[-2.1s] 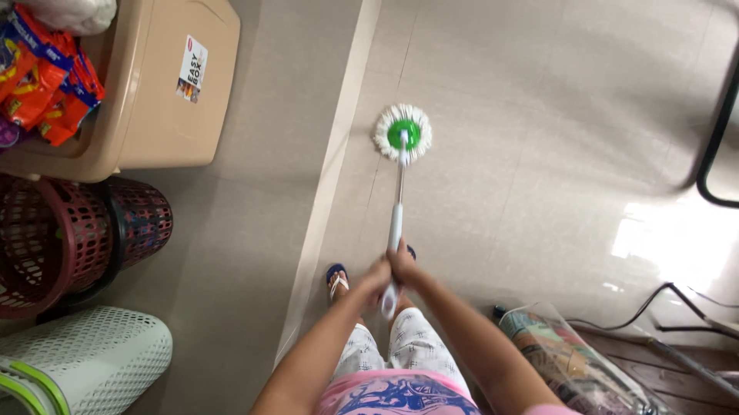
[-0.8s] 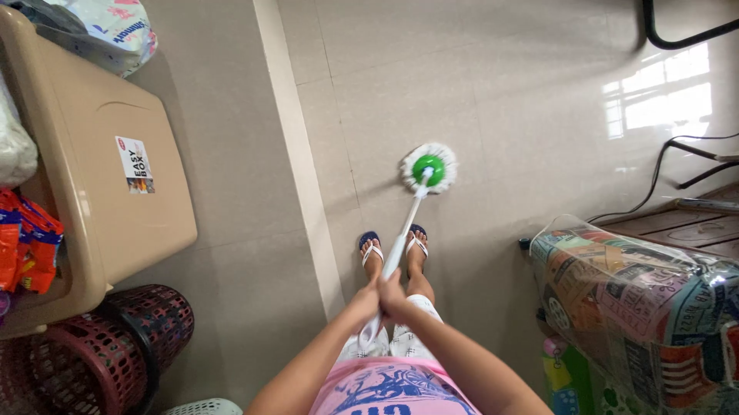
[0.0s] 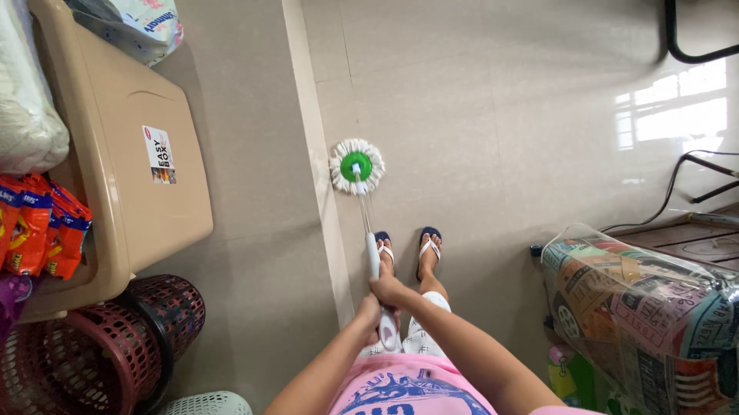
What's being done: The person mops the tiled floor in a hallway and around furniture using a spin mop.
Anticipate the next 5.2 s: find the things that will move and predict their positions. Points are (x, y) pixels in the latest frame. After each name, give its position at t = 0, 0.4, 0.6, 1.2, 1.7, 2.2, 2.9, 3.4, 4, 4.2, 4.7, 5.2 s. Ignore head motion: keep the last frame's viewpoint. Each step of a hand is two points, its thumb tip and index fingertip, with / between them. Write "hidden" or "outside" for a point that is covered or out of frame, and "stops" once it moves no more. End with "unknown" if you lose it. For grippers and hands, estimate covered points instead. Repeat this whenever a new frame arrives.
green and white spin mop: (366, 217) (402, 186) (443, 177) (529, 202) (544, 245) (545, 266) (489, 300) (430, 314) (376, 341) (393, 340) (415, 332) (438, 296)
left hand: (380, 289)/(395, 306) (404, 254)/(415, 263) (440, 247)/(449, 260) (487, 254)/(485, 271) (489, 284)/(479, 294) (495, 304)/(488, 322) (480, 385)/(486, 386) (430, 406)/(432, 392) outside/(386, 409) outside/(392, 411) outside/(413, 396) (440, 372)/(446, 367)
right hand: (373, 279)/(386, 261) (403, 255)/(409, 240) (440, 248)/(446, 236) (482, 259)/(475, 260) (492, 283)/(489, 278) (492, 298)/(508, 293) (462, 359)/(475, 334) (425, 383)/(434, 352) (377, 402)/(381, 373) (390, 402)/(401, 377) (407, 393)/(419, 365) (438, 359)/(442, 333)

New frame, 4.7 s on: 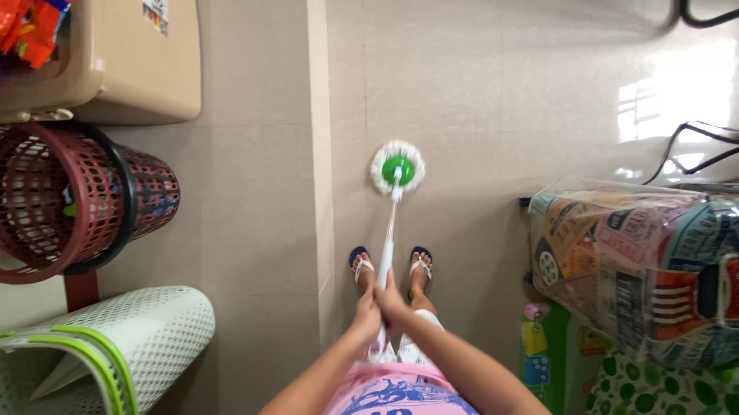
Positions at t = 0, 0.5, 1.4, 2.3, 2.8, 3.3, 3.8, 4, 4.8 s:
green and white spin mop: (391, 221) (420, 191) (512, 268) (487, 293) (456, 282) (407, 276) (341, 284) (336, 263) (345, 302)
left hand: (376, 291)/(380, 278) (411, 265)/(419, 265) (482, 322)/(484, 313) (439, 343)/(446, 339) (441, 357)/(440, 341) (404, 349)/(411, 342) (344, 361)/(354, 358) (337, 337)/(345, 329) (355, 379)/(365, 369)
right hand: (375, 287)/(391, 266) (411, 253)/(419, 234) (469, 312)/(478, 300) (437, 331)/(452, 317) (436, 342)/(447, 321) (404, 339)/(413, 311) (343, 348)/(354, 318) (334, 329)/(346, 303) (356, 366)/(365, 336)

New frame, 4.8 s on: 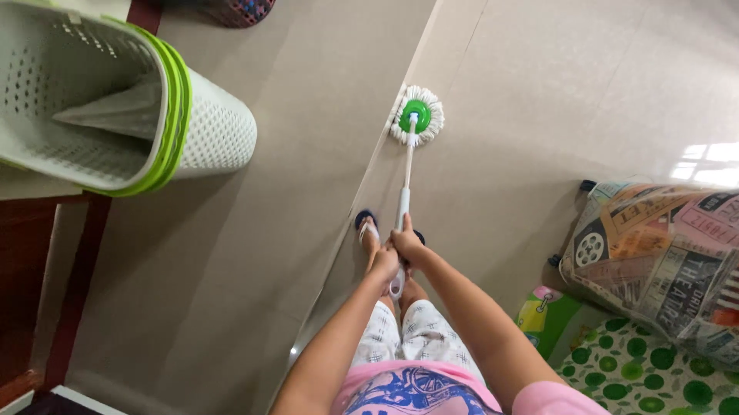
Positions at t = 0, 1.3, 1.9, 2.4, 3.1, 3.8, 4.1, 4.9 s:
green and white spin mop: (409, 169) (390, 183) (386, 188) (380, 217) (445, 210) (534, 227) (550, 207) (496, 265)
left hand: (392, 243)/(400, 244) (367, 244)/(377, 248) (359, 250)/(372, 261) (351, 286)/(363, 291) (412, 276)/(414, 281) (493, 282)/(498, 278) (502, 257)/(504, 261) (445, 312)/(446, 314)
right hand: (392, 236)/(408, 218) (367, 237)/(384, 220) (362, 244)/(380, 227) (354, 279)/(376, 259) (410, 269)/(428, 255) (487, 271)/(503, 263) (499, 248)/(516, 241) (439, 302)/(455, 295)

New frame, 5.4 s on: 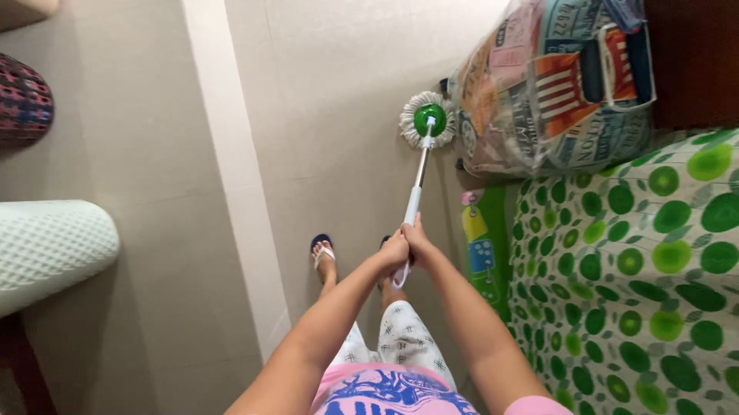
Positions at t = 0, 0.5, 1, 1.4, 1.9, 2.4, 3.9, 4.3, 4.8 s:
green and white spin mop: (421, 169) (426, 214) (306, 276) (284, 279) (267, 259) (273, 268) (260, 269) (276, 300) (287, 287)
left hand: (405, 234)/(412, 237) (403, 275)/(410, 278) (303, 362)/(319, 368) (285, 358)/(300, 360) (286, 330)/(302, 326) (283, 339)/(298, 336) (275, 339)/(294, 341) (291, 375)/(311, 378) (300, 363)/(318, 365)
right hand: (403, 227)/(417, 213) (403, 267)/(417, 255) (301, 350)/(319, 315) (284, 349)/(299, 312) (279, 328)/(290, 295) (288, 330)/(296, 297) (276, 332)/(289, 301) (292, 367)/(302, 332) (297, 357)/(304, 324)

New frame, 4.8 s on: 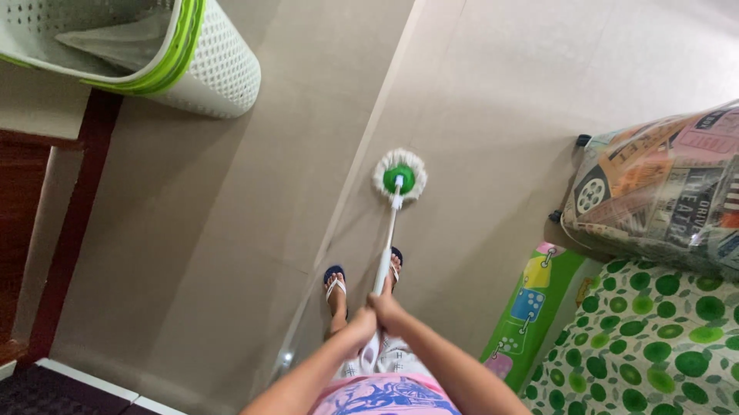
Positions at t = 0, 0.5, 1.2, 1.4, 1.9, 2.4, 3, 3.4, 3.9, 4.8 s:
green and white spin mop: (391, 227) (395, 204) (349, 259) (343, 296) (395, 260) (466, 246) (515, 279) (492, 324) (394, 346) (470, 358)
left hand: (372, 301)/(383, 313) (374, 277)/(382, 285) (327, 328)/(335, 325) (318, 371)/(328, 360) (365, 328)/(373, 337) (443, 320)/(445, 320) (474, 342)/(472, 332) (443, 387)/(450, 374) outside (424, 412)/(425, 410)
right hand: (370, 295)/(385, 269) (372, 266)/(390, 246) (324, 318)/(343, 300) (318, 360)/(331, 336) (362, 325)/(385, 301) (436, 311)/(450, 290) (472, 330)/(487, 321) (444, 362)/(460, 354) (345, 403)/(368, 380) (423, 398)/(444, 387)

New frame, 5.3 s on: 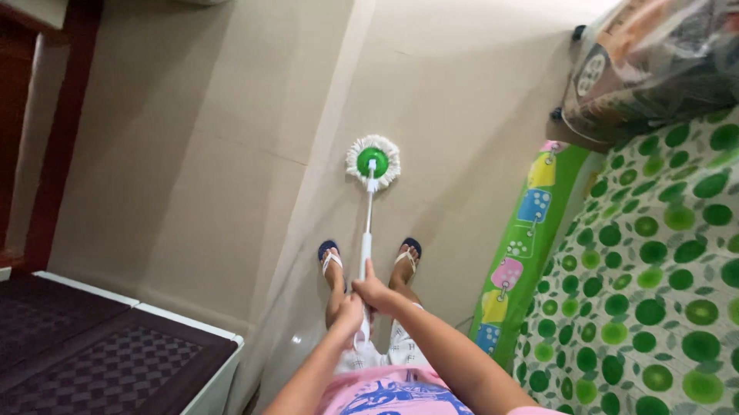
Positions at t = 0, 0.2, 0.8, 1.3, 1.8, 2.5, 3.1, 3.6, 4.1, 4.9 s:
green and white spin mop: (369, 213) (357, 187) (323, 206) (312, 264) (299, 320) (306, 321) (372, 309) (433, 298) (465, 311) (354, 364)
left hand: (359, 290)/(372, 305) (343, 257)/(358, 269) (305, 279)/(319, 290) (294, 335)/(295, 311) (276, 407)/(277, 382) (273, 397)/(283, 393) (340, 385)/(347, 393) (402, 372)/(406, 374) (416, 388)/(416, 380) outside
right hand: (357, 284)/(373, 258) (344, 253)/(360, 230) (303, 266)/(319, 247) (304, 324)/(325, 296) (287, 387)/(308, 355) (277, 387)/(294, 356) (343, 376)/(364, 351) (400, 362)/(416, 339) (422, 363)/(440, 348) outside/(344, 395)

